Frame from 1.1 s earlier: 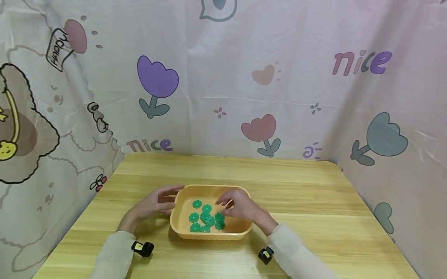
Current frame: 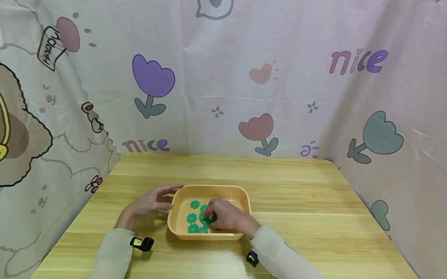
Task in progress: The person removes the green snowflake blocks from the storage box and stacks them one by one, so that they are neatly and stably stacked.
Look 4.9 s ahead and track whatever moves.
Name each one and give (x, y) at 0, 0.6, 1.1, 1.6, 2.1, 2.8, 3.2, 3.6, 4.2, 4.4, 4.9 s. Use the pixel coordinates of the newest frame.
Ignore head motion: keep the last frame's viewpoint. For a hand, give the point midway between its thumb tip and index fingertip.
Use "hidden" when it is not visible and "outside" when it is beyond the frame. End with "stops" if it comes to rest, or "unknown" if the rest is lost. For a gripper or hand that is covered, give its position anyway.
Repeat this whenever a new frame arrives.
green snowflake block: (209, 219) (208, 221) (209, 222) (211, 214) (222, 204) (246, 197) (258, 195) (267, 197) (276, 202) stops
right hand: (201, 226) (201, 226) (202, 227) (207, 218) (219, 208) (243, 201) (255, 199) (266, 201) (274, 205) stops

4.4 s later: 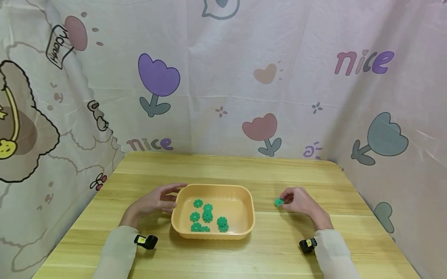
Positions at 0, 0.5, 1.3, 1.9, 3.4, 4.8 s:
right hand: (277, 205) (276, 206) (275, 205) (254, 196) (217, 221) (215, 227)

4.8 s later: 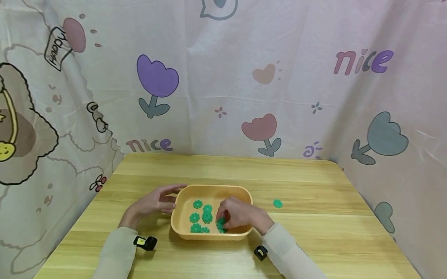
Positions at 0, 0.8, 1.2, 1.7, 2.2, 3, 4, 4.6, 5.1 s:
green snowflake block: (221, 223) (222, 218) (227, 212) (235, 205) (251, 198) (270, 195) (278, 202) stops
right hand: (215, 228) (218, 221) (222, 217) (231, 211) (247, 203) (266, 200) (274, 205) stops

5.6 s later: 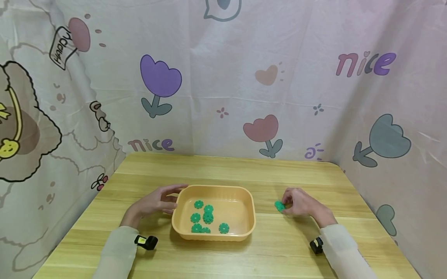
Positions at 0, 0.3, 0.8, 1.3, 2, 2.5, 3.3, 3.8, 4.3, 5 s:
right hand: (279, 212) (279, 212) (278, 212) (278, 210) (278, 212) (277, 210) (275, 206) (275, 207) (274, 206) (275, 201)

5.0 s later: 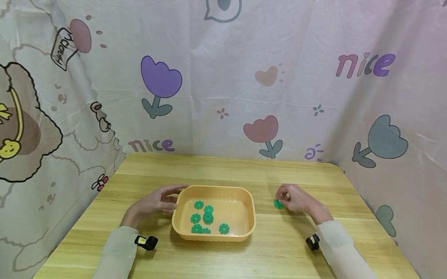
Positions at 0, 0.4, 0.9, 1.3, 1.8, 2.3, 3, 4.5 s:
green snowflake block: (224, 229) (224, 229) (224, 229) (224, 229) (224, 229) (224, 229) (224, 229) (222, 219)
right hand: (275, 202) (276, 208) (276, 208) (271, 200) (248, 201) (230, 213) (219, 227) (219, 223)

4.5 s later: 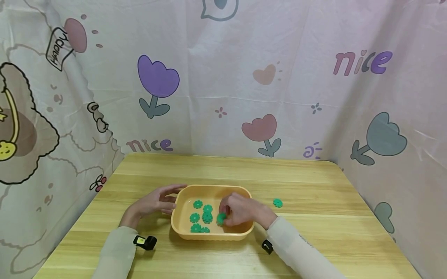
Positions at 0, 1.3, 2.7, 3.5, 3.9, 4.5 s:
green snowflake block: (221, 219) (252, 197) (278, 200) stops
right hand: (218, 222) (249, 200) (276, 204) stops

